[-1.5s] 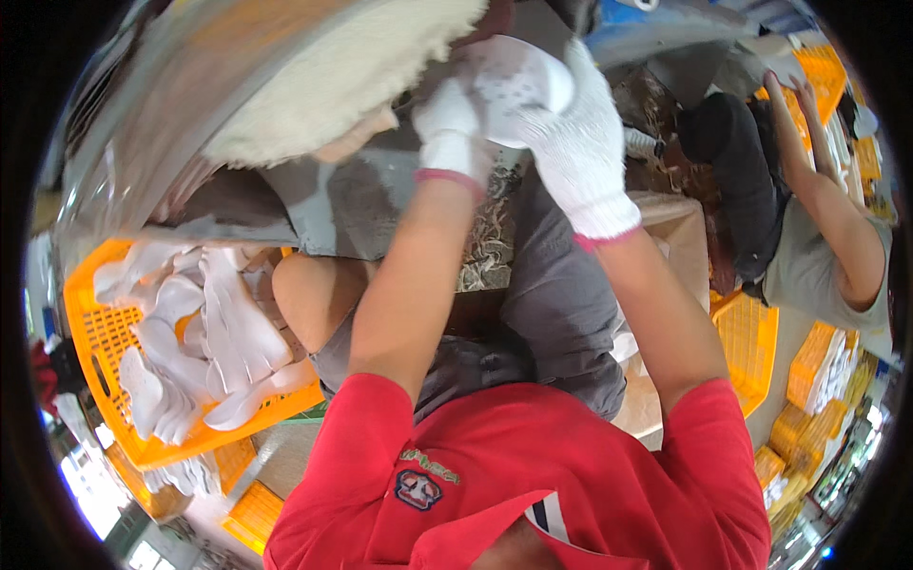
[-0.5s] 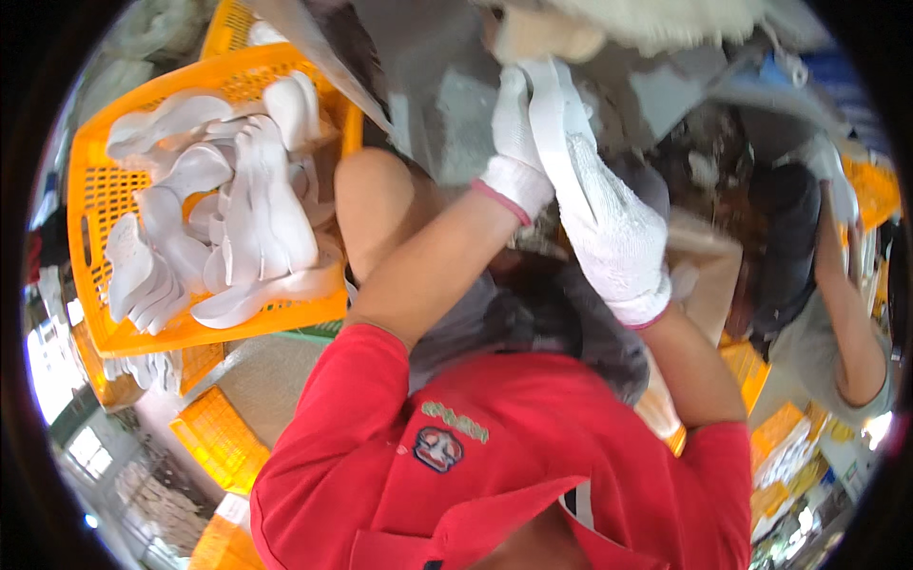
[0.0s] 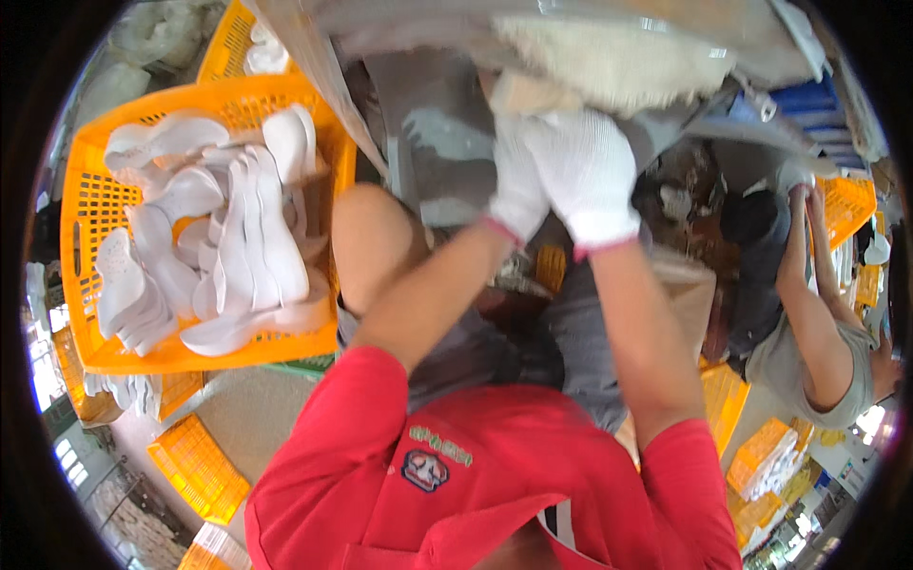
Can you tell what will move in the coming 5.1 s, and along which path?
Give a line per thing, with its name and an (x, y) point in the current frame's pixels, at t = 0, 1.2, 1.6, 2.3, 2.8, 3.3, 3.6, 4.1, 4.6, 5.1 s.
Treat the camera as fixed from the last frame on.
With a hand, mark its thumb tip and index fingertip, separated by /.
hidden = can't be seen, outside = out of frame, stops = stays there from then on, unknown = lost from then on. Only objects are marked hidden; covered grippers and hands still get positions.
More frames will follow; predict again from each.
white perforated shoe sole: (539, 125) (531, 127) (548, 221) (560, 224) (573, 229) (692, 314) hidden hidden hidden hidden
white perforated shoe sole: (234, 239) (234, 239) (234, 239) (234, 239) (234, 239) (242, 233) (167, 229) (436, 335) (652, 230) (632, 135)
white perforated shoe sole: (257, 235) (257, 235) (257, 235) (257, 235) (257, 235) (260, 226) (194, 228) (375, 265) (300, 224) (300, 224)
left hand: (508, 103)/(538, 112) (474, 106)/(519, 97) (510, 99)/(549, 106) (504, 101)/(512, 111) (510, 123)/(537, 119) (239, 206)/(226, 209) (181, 262)/(170, 258) (316, 324)/(316, 317) (540, 207)/(511, 175) (575, 76)/(572, 77)
right hand: (527, 147)/(533, 134) (506, 165)/(514, 141) (522, 237)/(529, 185) (578, 232)/(565, 193) (598, 256)/(600, 225) (693, 326)/(699, 310) (628, 280)/(628, 253) (495, 299)/(489, 249) (668, 318)/(673, 285) (650, 164)/(679, 125)

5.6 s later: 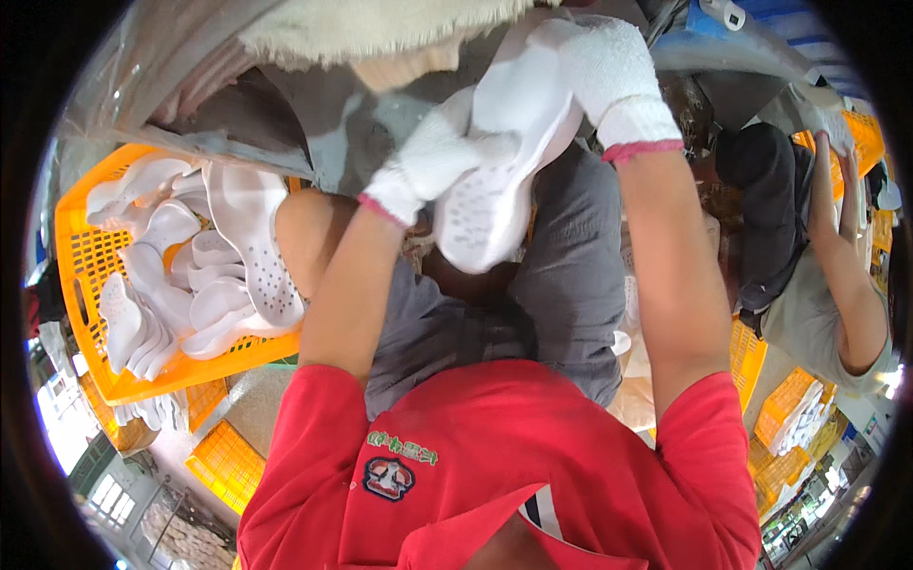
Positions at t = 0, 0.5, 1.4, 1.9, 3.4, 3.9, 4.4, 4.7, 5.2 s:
white perforated shoe sole: (511, 150) (598, 75) (521, 148) (479, 155) (474, 154) (449, 98) (466, 161) (464, 161) (531, 179)
left hand: (518, 138)/(510, 95) (530, 33)/(541, 39) (524, 102)/(524, 98) (425, 81)/(505, 81) (420, 37)/(464, 34) (406, 51)/(463, 51) (414, 82)/(451, 65) (439, 78)/(476, 78) (502, 95)/(502, 85)
right hand: (549, 51)/(552, 36) (593, 121)/(681, 67) (552, 67)/(567, 38) (524, 227)/(483, 180) (418, 179)/(420, 138) (418, 167)/(440, 108) (419, 152)/(430, 86) (440, 250)/(430, 131) (579, 201)/(555, 183)

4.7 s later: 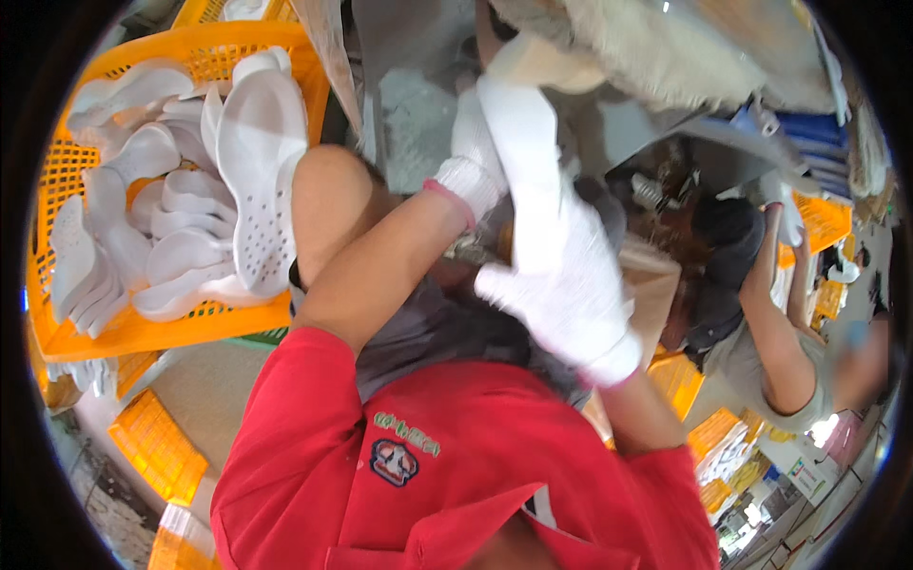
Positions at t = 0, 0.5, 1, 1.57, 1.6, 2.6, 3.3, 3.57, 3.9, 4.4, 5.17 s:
white perforated shoe sole: (531, 171) (560, 200) hidden hidden hidden hidden hidden hidden hidden hidden hidden
white perforated shoe sole: (262, 178) (262, 178) (231, 181) (615, 229) (626, 226) (648, 169) (569, 98) (542, 168) (614, 162) (537, 132) (553, 204)
left hand: (504, 82)/(542, 96) (550, 117)/(547, 107) (220, 168)/(225, 142) (595, 159)/(586, 144) (600, 151)/(602, 144) (606, 112)/(606, 111) (532, 112)/(493, 70) (563, 137)/(551, 119) (603, 94)/(602, 98) (507, 69)/(546, 77) (519, 91)/(544, 93)
right hand: (493, 248)/(518, 134) (604, 231)/(581, 210) (621, 334)/(628, 321) (636, 300)/(674, 254) (639, 300)/(686, 257) (644, 204)/(697, 171) (617, 106)/(617, 93) (615, 100)/(613, 86) (624, 226)/(620, 170) (536, 164)/(540, 121) (517, 139)/(527, 119)

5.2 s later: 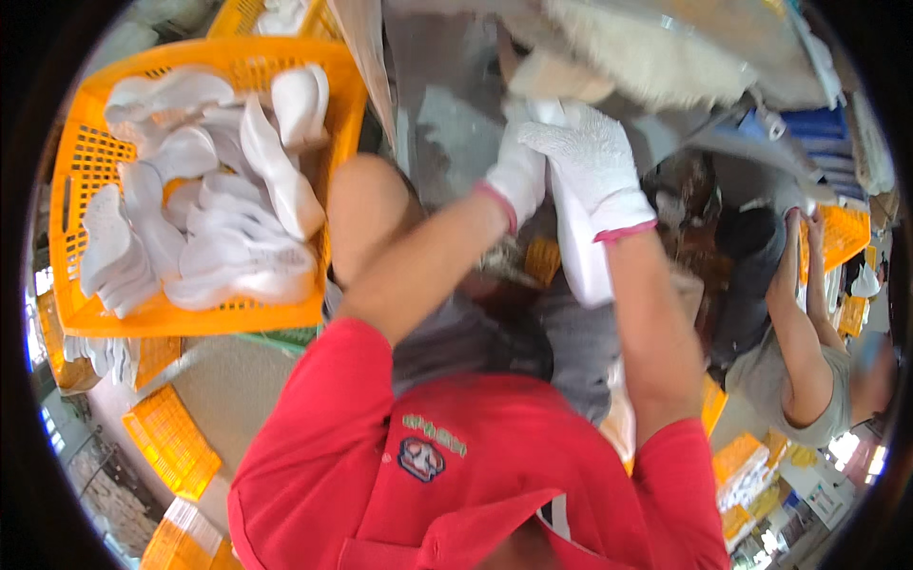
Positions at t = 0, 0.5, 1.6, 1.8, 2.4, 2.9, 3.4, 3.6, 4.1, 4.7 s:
white perforated shoe sole: (573, 214) (558, 189) (540, 229) (550, 181) hidden hidden hidden hidden hidden hidden
white perforated shoe sole: (104, 237) (104, 237) (104, 237) (104, 237) (112, 249) (390, 245) (639, 226) (663, 164) (575, 193) (556, 134)
left hand: (541, 108)/(565, 109) (511, 91)/(570, 121) (511, 100)/(546, 97) (521, 98)/(551, 106) (133, 233)/(120, 217) (510, 365)/(484, 330) (613, 149)/(615, 139) (598, 88)/(615, 94) (583, 157)/(576, 147) (547, 133)/(524, 113)
right hand: (538, 151)/(548, 133) (516, 237)/(554, 169) (524, 199)/(541, 139) (532, 232)/(554, 158) (640, 280)/(650, 250) (515, 312)/(501, 276) (648, 313)/(674, 271) (650, 225)/(665, 191) (617, 133)/(618, 116) (623, 96)/(627, 91)

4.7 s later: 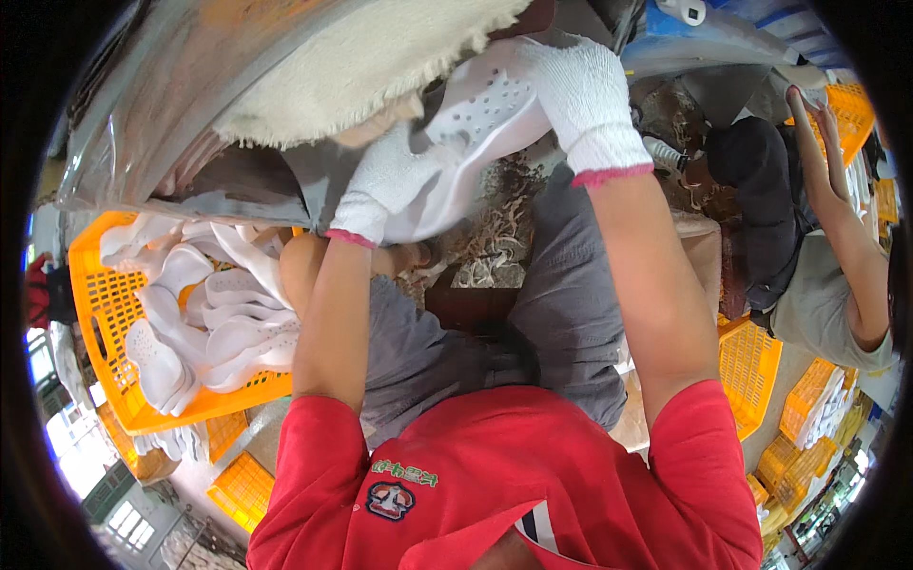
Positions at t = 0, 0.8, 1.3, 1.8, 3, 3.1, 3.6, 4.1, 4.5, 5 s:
white perforated shoe sole: (468, 135) (419, 164) (405, 146) (432, 211) (424, 184) (445, 231) (442, 223) (408, 174) (488, 211) hidden
white perforated shoe sole: (154, 363) (154, 363) (154, 363) (154, 363) (154, 363) (154, 363) (154, 363) (154, 363) (154, 363) (174, 363)
left hand: (455, 140)/(435, 127) (391, 114)/(435, 98) (410, 105)/(470, 93) (406, 101)/(460, 89) (398, 124)/(444, 98) (401, 117)/(447, 94) (405, 128)/(448, 116) (414, 113)/(450, 114) (442, 119)/(463, 106) (177, 361)/(152, 351)
right hand: (510, 66)/(520, 56) (458, 198)/(420, 160) (428, 179)/(427, 158) (436, 275)/(440, 206) (403, 194)/(414, 147) (420, 223)/(426, 160) (473, 179)/(475, 170) (451, 213)/(430, 157) (555, 262)/(557, 241) (396, 235)/(399, 181)

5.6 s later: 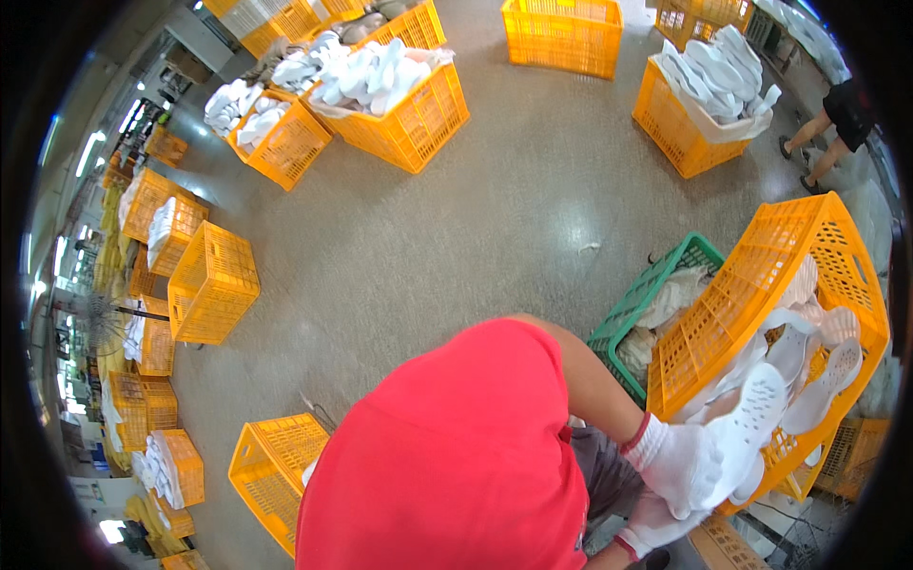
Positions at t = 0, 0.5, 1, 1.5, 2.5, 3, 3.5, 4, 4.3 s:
white perforated shoe sole: (739, 427) (773, 452) (627, 541) outside outside outside outside outside outside
white perforated shoe sole: hidden hidden (769, 433) (746, 391) stops
left hand: (699, 493)/(710, 477) (728, 519)/(731, 501) (761, 494)/(772, 499) (630, 561)/(638, 552) outside outside outside outside outside
right hand: (701, 502)/(705, 467) (707, 506)/(718, 496) (567, 569)/(586, 558) outside outside outside outside outside outside

